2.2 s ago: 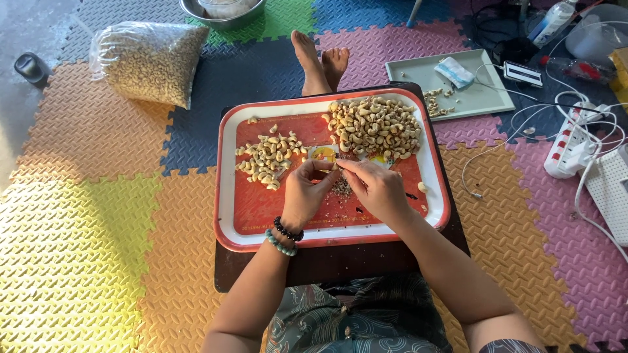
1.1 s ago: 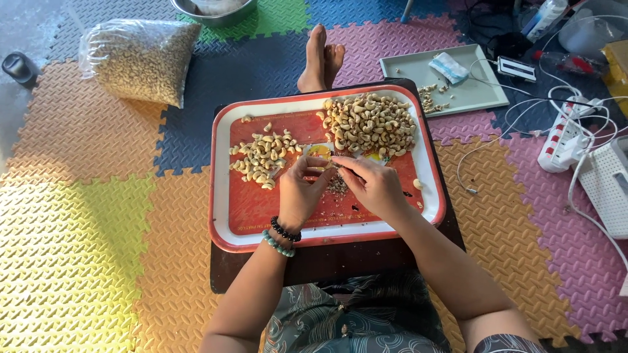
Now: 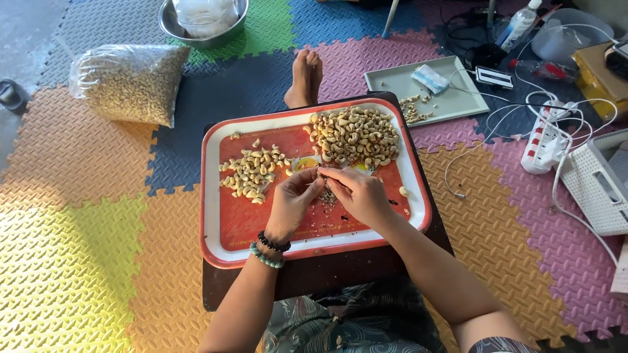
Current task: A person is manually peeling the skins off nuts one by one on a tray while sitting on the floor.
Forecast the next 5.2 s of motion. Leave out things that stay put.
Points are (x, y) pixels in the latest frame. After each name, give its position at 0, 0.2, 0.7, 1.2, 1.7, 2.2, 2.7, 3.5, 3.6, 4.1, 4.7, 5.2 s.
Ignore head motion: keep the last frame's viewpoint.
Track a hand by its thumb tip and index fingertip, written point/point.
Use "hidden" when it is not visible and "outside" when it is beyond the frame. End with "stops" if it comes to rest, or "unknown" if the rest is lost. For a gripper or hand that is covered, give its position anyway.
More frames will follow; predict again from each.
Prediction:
thin dark peeling knife: (348, 186) (348, 187) (348, 186) (345, 187) (347, 186) (347, 185) (348, 188) (348, 183) (349, 185) (346, 186) (357, 177) (346, 185)
left hand: (323, 181)/(320, 172) (322, 180)/(318, 172) (322, 183)/(317, 171) (321, 182)/(318, 171) (323, 183)/(321, 175) (323, 184)/(322, 174) (322, 185)/(323, 175) (316, 177)/(321, 169) (315, 176)/(319, 169) (314, 177)/(319, 168) (312, 185)/(319, 175) (311, 175)/(316, 168)
right hand: (328, 178)/(320, 170) (328, 180)/(318, 169) (330, 180)/(321, 166) (328, 181)/(319, 169) (329, 180)/(323, 177) (331, 178)/(323, 168) (331, 179)/(323, 173) (334, 176)/(326, 167) (331, 178)/(322, 168) (330, 178)/(321, 167) (340, 168)/(335, 159) (331, 178)/(322, 168)

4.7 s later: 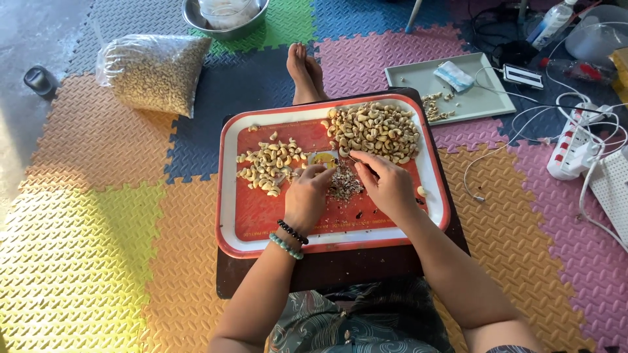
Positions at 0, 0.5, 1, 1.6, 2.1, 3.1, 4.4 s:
thin dark peeling knife: (374, 173) (363, 180) (362, 183) (363, 183) (468, 188) (370, 168) (366, 180)
cashew nut: (421, 191) (421, 191) (421, 191) (421, 191) (421, 191) (329, 166) (334, 166)
left hand: (326, 179)/(334, 169) (327, 168)/(332, 162) (332, 172)/(333, 162) (334, 175)/(333, 164) (311, 163)/(300, 143) (324, 166)/(328, 158) (335, 175)/(335, 160)
right hand: (357, 163)/(352, 153) (347, 173)/(339, 162) (344, 176)/(338, 165) (347, 176)/(340, 169) (429, 181)/(423, 160) (334, 168)/(333, 137) (343, 174)/(335, 163)

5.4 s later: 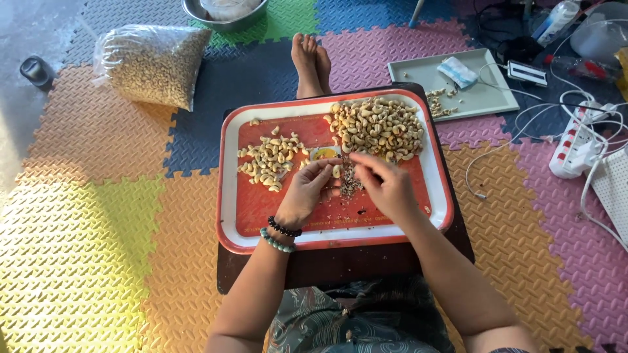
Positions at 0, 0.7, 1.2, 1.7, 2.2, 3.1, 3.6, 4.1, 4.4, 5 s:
thin dark peeling knife: (378, 176) (423, 173) (383, 169) (384, 168) (369, 180) (369, 180) (367, 179) (367, 180) (370, 182) (382, 175)
cashew nut: hidden hidden (357, 169) (342, 165) stops
left hand: (331, 165)/(339, 161) (315, 167)/(317, 135) (347, 170)/(354, 160) (342, 174)/(343, 155) (340, 175)/(338, 155) (339, 175)/(339, 157) (338, 171)/(337, 157) (339, 170)/(336, 158) (338, 168)/(337, 161) (331, 160)/(337, 170)
right hand: (357, 166)/(351, 154) (393, 165)/(390, 143) (362, 170)/(364, 140) (376, 160)/(366, 142) (350, 174)/(346, 160) (353, 175)/(350, 161) (351, 173)/(346, 161) (349, 173)/(344, 160) (353, 171)/(346, 162) (365, 163)/(356, 148)

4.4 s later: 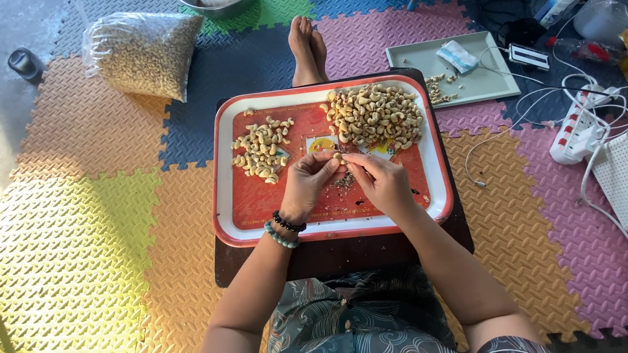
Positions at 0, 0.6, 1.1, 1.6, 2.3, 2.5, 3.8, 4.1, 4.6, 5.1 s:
thin dark peeling knife: (369, 174) (381, 167) (369, 174) (367, 174) (422, 164) (435, 169) (370, 167) stops
cashew nut: (339, 158) (335, 156) (335, 159) (335, 159) (298, 142) hidden hidden hidden hidden hidden
left hand: (336, 160)/(335, 153) (329, 152)/(335, 162) (329, 152)/(333, 164) (330, 152)/(334, 164) (294, 140)/(305, 146) (298, 144)/(276, 132) (330, 154)/(334, 152) (331, 155)/(335, 153) (334, 158)/(338, 153) (342, 166)/(340, 148)
right hand: (351, 163)/(344, 154) (363, 154)/(354, 140) (347, 169)/(340, 157) (351, 165)/(341, 156) (396, 148)/(393, 126) (406, 154)/(405, 132) (349, 166)/(347, 147) (349, 167)/(345, 151) (350, 166)/(342, 159) (349, 165)/(342, 151)

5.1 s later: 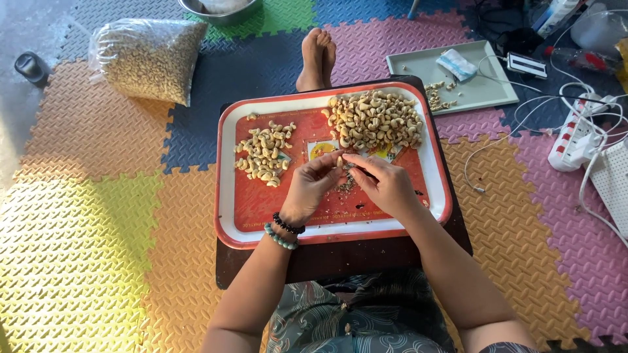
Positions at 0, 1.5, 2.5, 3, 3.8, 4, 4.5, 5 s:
thin dark peeling knife: (370, 174) (373, 174) (375, 175) (404, 176) (384, 165) (382, 167) (372, 174) (381, 174)
cashew nut: (339, 162) (341, 160) (339, 162) (330, 158) (296, 166) stops
cashew nut: hidden hidden hidden hidden (358, 158) (354, 166) (345, 162) (348, 162)
left hand: (343, 170)/(342, 152) (338, 164)/(342, 152) (343, 166)/(341, 160) (328, 161)/(326, 156) (352, 175)/(352, 156) (353, 178)/(353, 160) (346, 171)/(344, 158) (348, 172)/(346, 161)
right hand: (350, 169)/(344, 155) (353, 167)/(347, 154) (355, 165)/(346, 158) (376, 151)/(369, 142) (359, 166)/(366, 132) (357, 168)/(364, 135) (353, 168)/(347, 150) (356, 165)/(349, 157)

